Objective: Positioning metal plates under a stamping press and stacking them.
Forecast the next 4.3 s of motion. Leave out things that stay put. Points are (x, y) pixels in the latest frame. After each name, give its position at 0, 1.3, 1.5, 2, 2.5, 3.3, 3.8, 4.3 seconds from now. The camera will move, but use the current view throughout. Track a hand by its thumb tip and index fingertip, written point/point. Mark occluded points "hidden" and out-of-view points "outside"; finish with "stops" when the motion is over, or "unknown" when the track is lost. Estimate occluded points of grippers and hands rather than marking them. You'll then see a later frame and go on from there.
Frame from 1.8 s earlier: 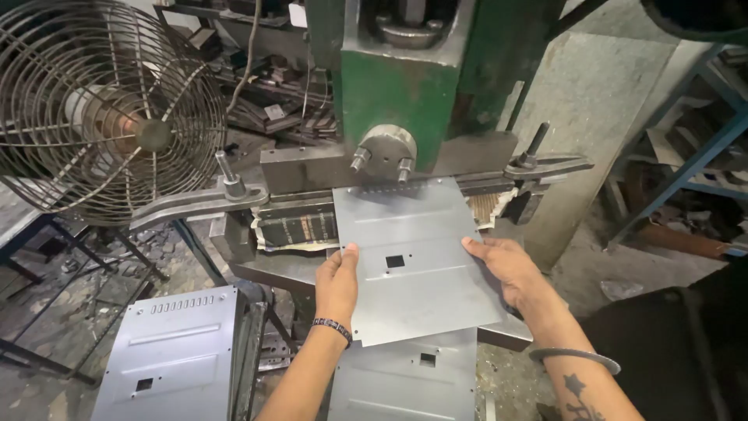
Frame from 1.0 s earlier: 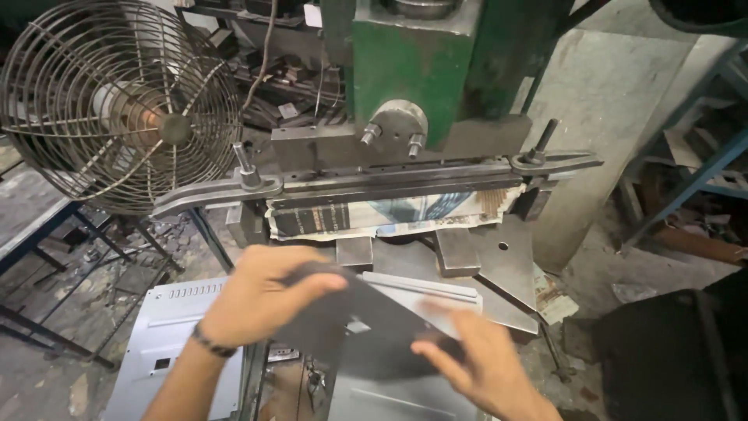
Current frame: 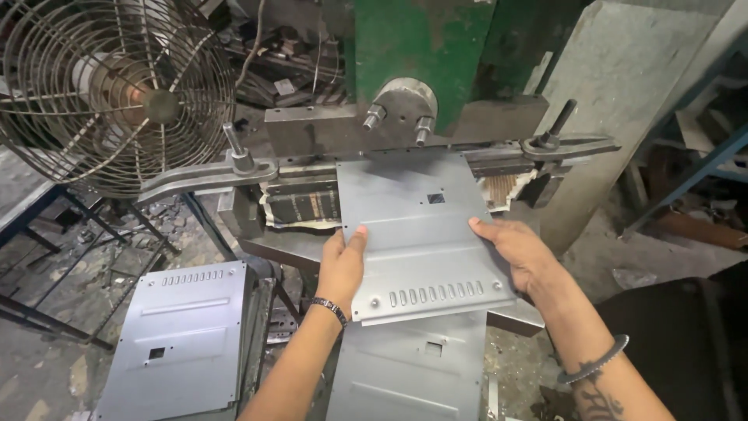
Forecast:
grey vented metal plate: (421, 234) (425, 367) (420, 365) (418, 354) (427, 335) (412, 352) (415, 350) (428, 361)
stack of bent metal plates: (407, 372) (423, 350) (416, 349) (414, 351) (428, 343) hidden hidden hidden
left hand: (362, 228)/(370, 229) (368, 336)/(318, 314) (360, 342)/(340, 332) (366, 320)/(357, 334) (387, 303)/(388, 306) (181, 273)/(184, 270) unknown
right hand: (473, 222)/(466, 231) (488, 365)/(519, 359) (461, 382)/(490, 369) (470, 351)/(473, 358) (482, 351)/(480, 356) (477, 366)/(480, 361) (476, 372)/(488, 356) (425, 330)/(408, 325)

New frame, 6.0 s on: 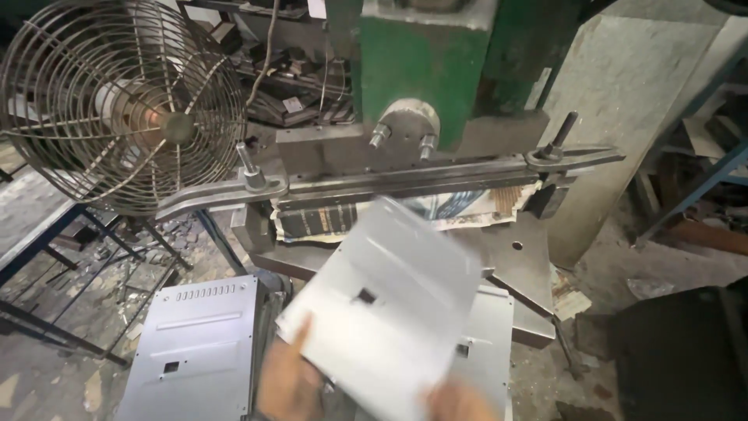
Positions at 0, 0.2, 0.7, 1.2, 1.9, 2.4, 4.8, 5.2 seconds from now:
grey vented metal plate: (383, 306) (343, 302) (407, 286) (427, 244) (425, 242) (431, 351) hidden (429, 362)
grey vented metal plate: (193, 351) (193, 351) (193, 351) (193, 351) (193, 351) (193, 351) (178, 379) (200, 365)
left hand: (310, 326)/(308, 311) (276, 248)/(281, 262) (365, 243)/(293, 212) (366, 238)/(370, 238) (371, 246)/(371, 240) (378, 376)/(353, 344) (121, 400)/outside unknown
right hand: (462, 377)/(458, 357) (442, 360)/(474, 323) (468, 288)/(467, 284) (479, 238)/(474, 243) (487, 241)/(485, 244) unknown

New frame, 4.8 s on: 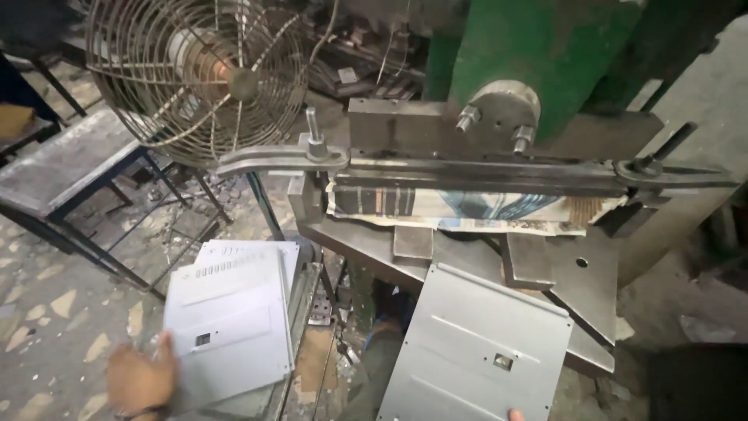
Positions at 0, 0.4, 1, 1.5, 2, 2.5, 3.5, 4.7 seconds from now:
grey vented metal plate: (228, 333) (264, 324) (358, 299) (539, 250) (551, 252) (545, 277) (549, 254) (540, 300)

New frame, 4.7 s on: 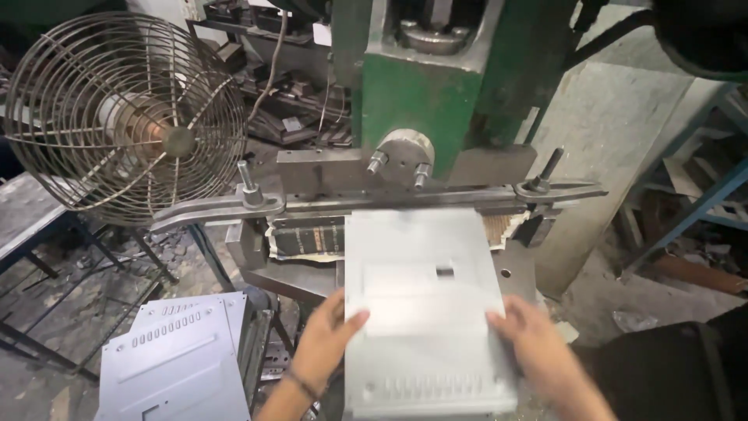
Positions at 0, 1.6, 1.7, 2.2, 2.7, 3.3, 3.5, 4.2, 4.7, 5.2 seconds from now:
grey vented metal plate: (425, 310) (413, 377) stops
grey vented metal plate: (169, 374) (126, 374) (216, 343) (414, 268) (414, 269) (348, 331) (338, 351) (414, 265) (422, 263) (419, 272)
left hand: (363, 307)/(359, 284) outside (181, 418)/(180, 395) (369, 285)/(375, 285) (368, 286)/(376, 285) (273, 299)/(282, 298) (336, 279)/(337, 281) (358, 260)/(361, 258) (365, 257)/(366, 257) (365, 284)/(363, 268)
right hand: (486, 311)/(488, 304) (453, 364)/(443, 358) (431, 348)/(413, 345) (474, 268)/(466, 277) (473, 271)/(465, 278) (449, 376)/(463, 360) (419, 379)/(448, 319) (458, 248)/(450, 260) (465, 246)/(457, 255) (487, 270)/(483, 270)

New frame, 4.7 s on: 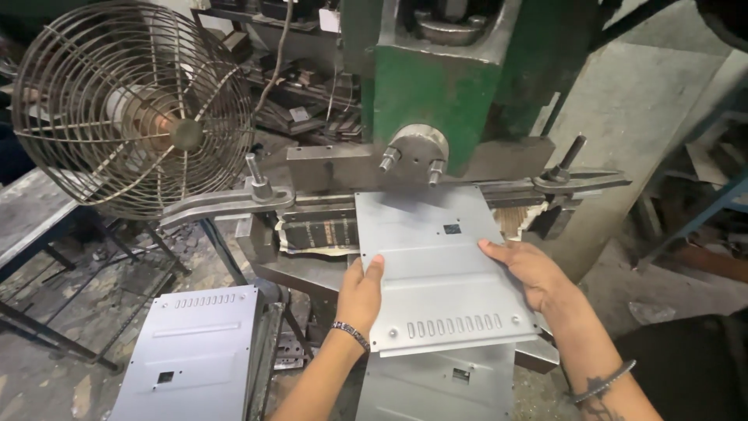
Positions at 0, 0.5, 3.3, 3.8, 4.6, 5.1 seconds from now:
grey vented metal plate: (189, 359) (189, 359) (177, 401) (185, 412) (420, 280) (449, 265)
left hand: (379, 257)/(380, 256) (380, 285)/(377, 268) outside (198, 417)/outside (360, 284)/(370, 282) (387, 263)/(398, 268)
right hand: (483, 244)/(474, 253) (506, 269)/(501, 269) unknown

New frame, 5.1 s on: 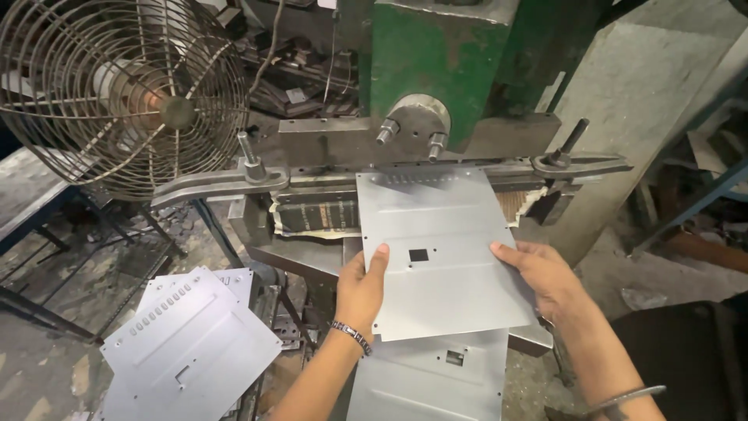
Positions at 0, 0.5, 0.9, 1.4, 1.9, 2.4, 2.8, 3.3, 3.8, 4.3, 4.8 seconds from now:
grey vented metal plate: (442, 251) (441, 263) (349, 342) (405, 316) (446, 252) (441, 253) (439, 251) (441, 254) (429, 362) stops
grey vented metal plate: (192, 353) (192, 353) (192, 353) (192, 353) (192, 353) (192, 353) (192, 353) (192, 353) (192, 353) (193, 348) (120, 385)
left hand: (381, 248)/(392, 253) (385, 270)/(393, 276) (304, 267)/(312, 268) (375, 263)/(328, 221) (382, 244)/(392, 241) (377, 245)/(384, 243) (375, 245)/(384, 244) (378, 262)/(380, 250) (383, 353)/(363, 334) (248, 330)/(203, 327) outside/(84, 390)
right hand: (492, 246)/(485, 254) (499, 257)/(491, 261) (460, 376)/(484, 349) (471, 306)/(458, 304) (500, 233)/(490, 241) (495, 236)/(486, 242) (493, 233)/(486, 241) (505, 248)/(498, 253) (469, 369)/(500, 354) (521, 363)/(556, 355) (491, 363)/(506, 347)

